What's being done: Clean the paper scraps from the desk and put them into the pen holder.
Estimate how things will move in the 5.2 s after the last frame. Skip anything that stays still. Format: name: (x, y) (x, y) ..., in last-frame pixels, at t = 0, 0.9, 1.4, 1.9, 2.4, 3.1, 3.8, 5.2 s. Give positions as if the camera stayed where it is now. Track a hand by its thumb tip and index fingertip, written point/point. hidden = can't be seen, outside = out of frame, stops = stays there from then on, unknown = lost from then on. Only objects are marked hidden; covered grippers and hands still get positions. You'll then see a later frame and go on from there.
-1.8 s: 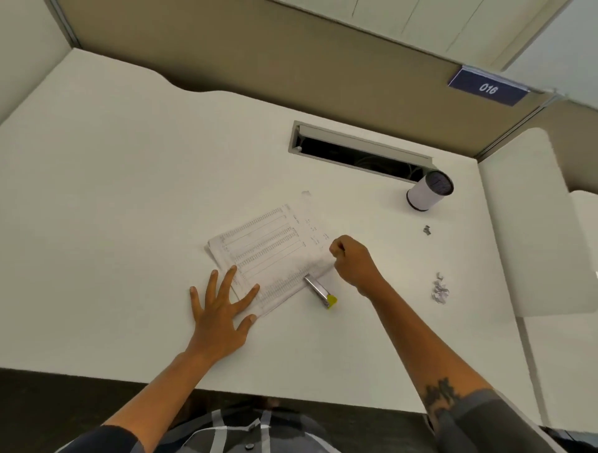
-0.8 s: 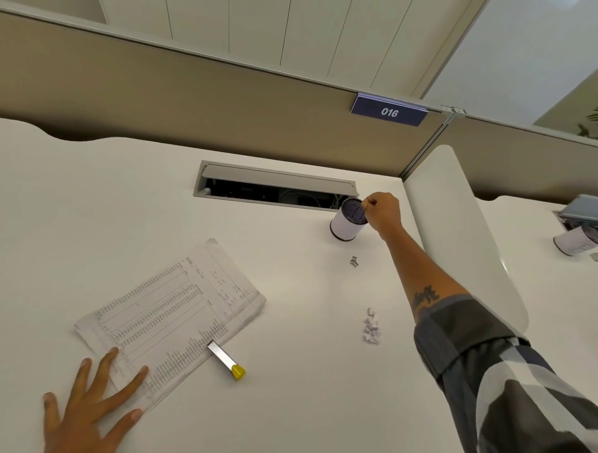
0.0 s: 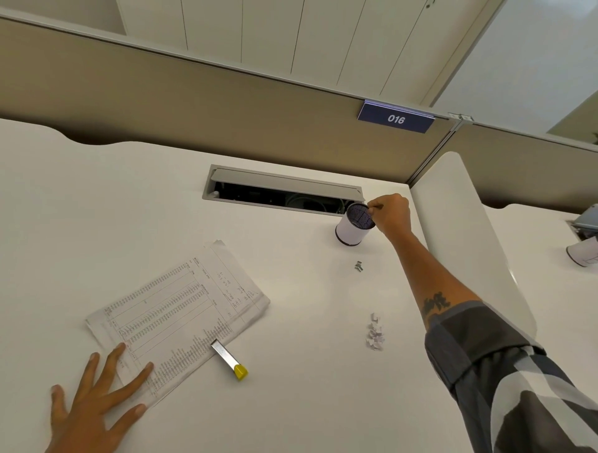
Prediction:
stack of printed paper sheets: (178, 320) (178, 320) (178, 320) (178, 320) (183, 315) (161, 273) (156, 287) (150, 321)
silver stapler with yellow tips: (229, 360) (237, 353) (261, 370) stops
left hand: (146, 406)/(150, 366) (144, 408)/(154, 373) (143, 416)/(154, 379) (142, 421)/(152, 378) (136, 403)/(135, 358) (64, 289)/(70, 279) (65, 313)/(59, 293) (75, 370)/(83, 351)
right hand: (379, 213)/(370, 209) (227, 349)/(236, 354) (246, 329)/(260, 312) (230, 292)/(261, 278) (238, 287)/(244, 286) (226, 290)/(225, 273) (214, 302)/(224, 278) (235, 334)/(259, 322)

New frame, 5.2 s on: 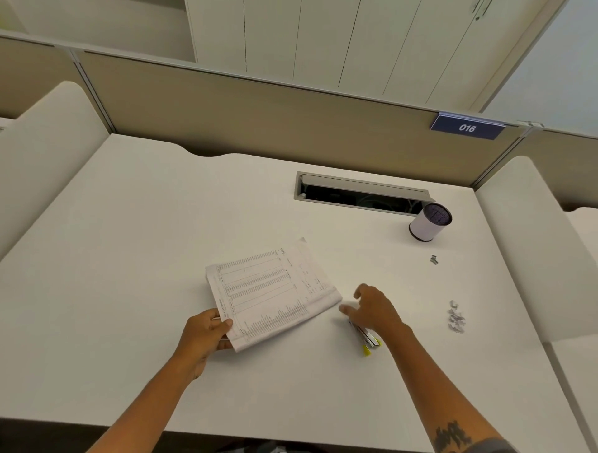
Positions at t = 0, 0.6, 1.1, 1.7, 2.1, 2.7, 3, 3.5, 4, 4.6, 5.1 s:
stack of printed paper sheets: (271, 293) (278, 290) (282, 288) (284, 290) (285, 287) (285, 285) (285, 285) (287, 284) (286, 282) (286, 286) (287, 290)
silver stapler with yellow tips: (366, 338) (344, 331) (313, 336) (307, 348) (295, 361) (284, 350) (285, 347) (278, 342) (276, 346) (275, 351) (275, 355)
left hand: (232, 322)/(232, 310) (243, 321)/(245, 311) (249, 321)/(250, 311) (250, 321)/(251, 311) (251, 321)/(253, 310) (251, 320)/(253, 308) (250, 318)/(251, 305) (252, 316)/(253, 304) (249, 316)/(251, 305) (249, 318)/(252, 309) (249, 324)/(253, 314)
right hand: (341, 307)/(357, 299) (344, 326)/(346, 315) (317, 338)/(311, 336) (293, 351)/(290, 349) (290, 340)/(279, 361) (281, 328)/(268, 347) (280, 324)/(269, 347) (270, 322)/(262, 335) (267, 325)/(261, 338) (265, 332)/(262, 341) (264, 338)/(263, 347)

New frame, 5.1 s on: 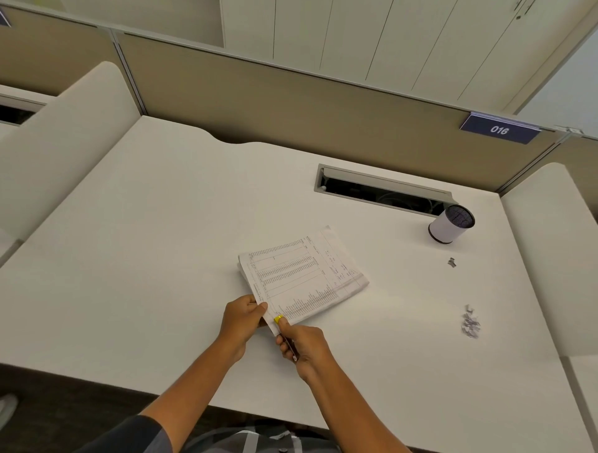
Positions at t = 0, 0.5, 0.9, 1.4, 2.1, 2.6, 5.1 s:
stack of printed paper sheets: (302, 278) (295, 275) (292, 275) (285, 280) (283, 282) (285, 278) (336, 256)
silver stapler with yellow tips: (287, 339) (291, 338) (342, 310) (356, 253) (347, 204) (353, 204) (353, 204)
left hand: (264, 307)/(267, 298) (257, 301)/(260, 292) (253, 300)/(256, 293) (243, 301)/(246, 295) (239, 299)/(242, 292) (242, 293)/(247, 284) (349, 255)/(347, 203)
right hand: (278, 321)/(275, 330) (283, 335)/(281, 342) (337, 318)/(338, 311) (366, 263)/(357, 248) (354, 211)/(348, 202) (342, 214)/(352, 192) (349, 224)/(342, 214)

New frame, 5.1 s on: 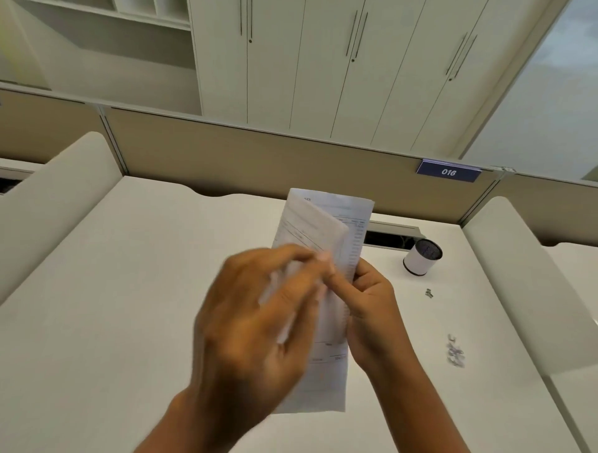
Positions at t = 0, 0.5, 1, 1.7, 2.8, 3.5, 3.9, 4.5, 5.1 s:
stack of printed paper sheets: (318, 299) (268, 293) (244, 268) (245, 225) stops
left hand: (326, 300)/(320, 257) (215, 297)/(214, 286) (209, 262)/(208, 256) (215, 225)/(212, 213) (223, 290)/(217, 267) (356, 357)/(338, 325) (380, 355)/(359, 326) stops
right hand: (326, 270)/(319, 261) (298, 258)/(299, 254) (268, 285)/(269, 270) (262, 244)/(265, 231) (283, 303)/(294, 281) (429, 336)/(429, 320) (438, 311)/(439, 294) (440, 299)/(436, 302) (442, 299)/(443, 303)

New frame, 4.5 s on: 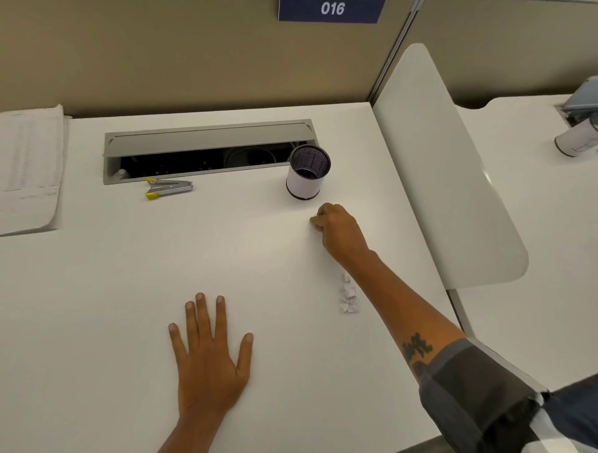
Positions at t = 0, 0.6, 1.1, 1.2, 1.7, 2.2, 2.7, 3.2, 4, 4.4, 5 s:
small bunch of dark metal staples: (320, 221) (321, 222) (324, 162) (313, 157) hidden hidden hidden hidden hidden hidden hidden
bunch of crumpled white paper scraps: (349, 295) (349, 295) (349, 295) (349, 295) (349, 295) (349, 295) (349, 295) (354, 277) (364, 247) (329, 178) (309, 167)
right hand: (333, 230)/(329, 233) (336, 228)/(336, 234) (331, 163)/(326, 162) (321, 158)/(316, 156) (318, 160)/(313, 157) (341, 261)/(340, 247) (347, 312)/(342, 284) (362, 309)/(354, 311) (369, 246)/(363, 246) (334, 173)/(327, 172) (311, 155)/(306, 158)

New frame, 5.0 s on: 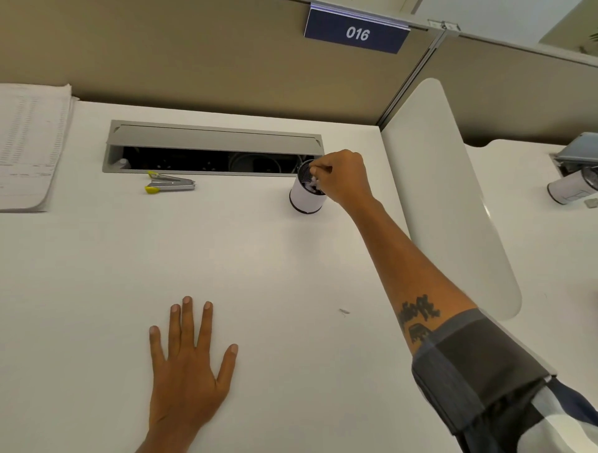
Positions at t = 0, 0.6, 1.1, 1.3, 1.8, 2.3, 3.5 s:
tiny thin paper sliver: (344, 311) (344, 311) (344, 311) hidden hidden hidden (318, 174)
right hand: (319, 170)/(315, 173) (352, 187)/(348, 187) (355, 303)/(350, 296) (348, 321)/(343, 300) (366, 331)/(352, 328) (368, 328)/(348, 319) (333, 179)/(325, 169)

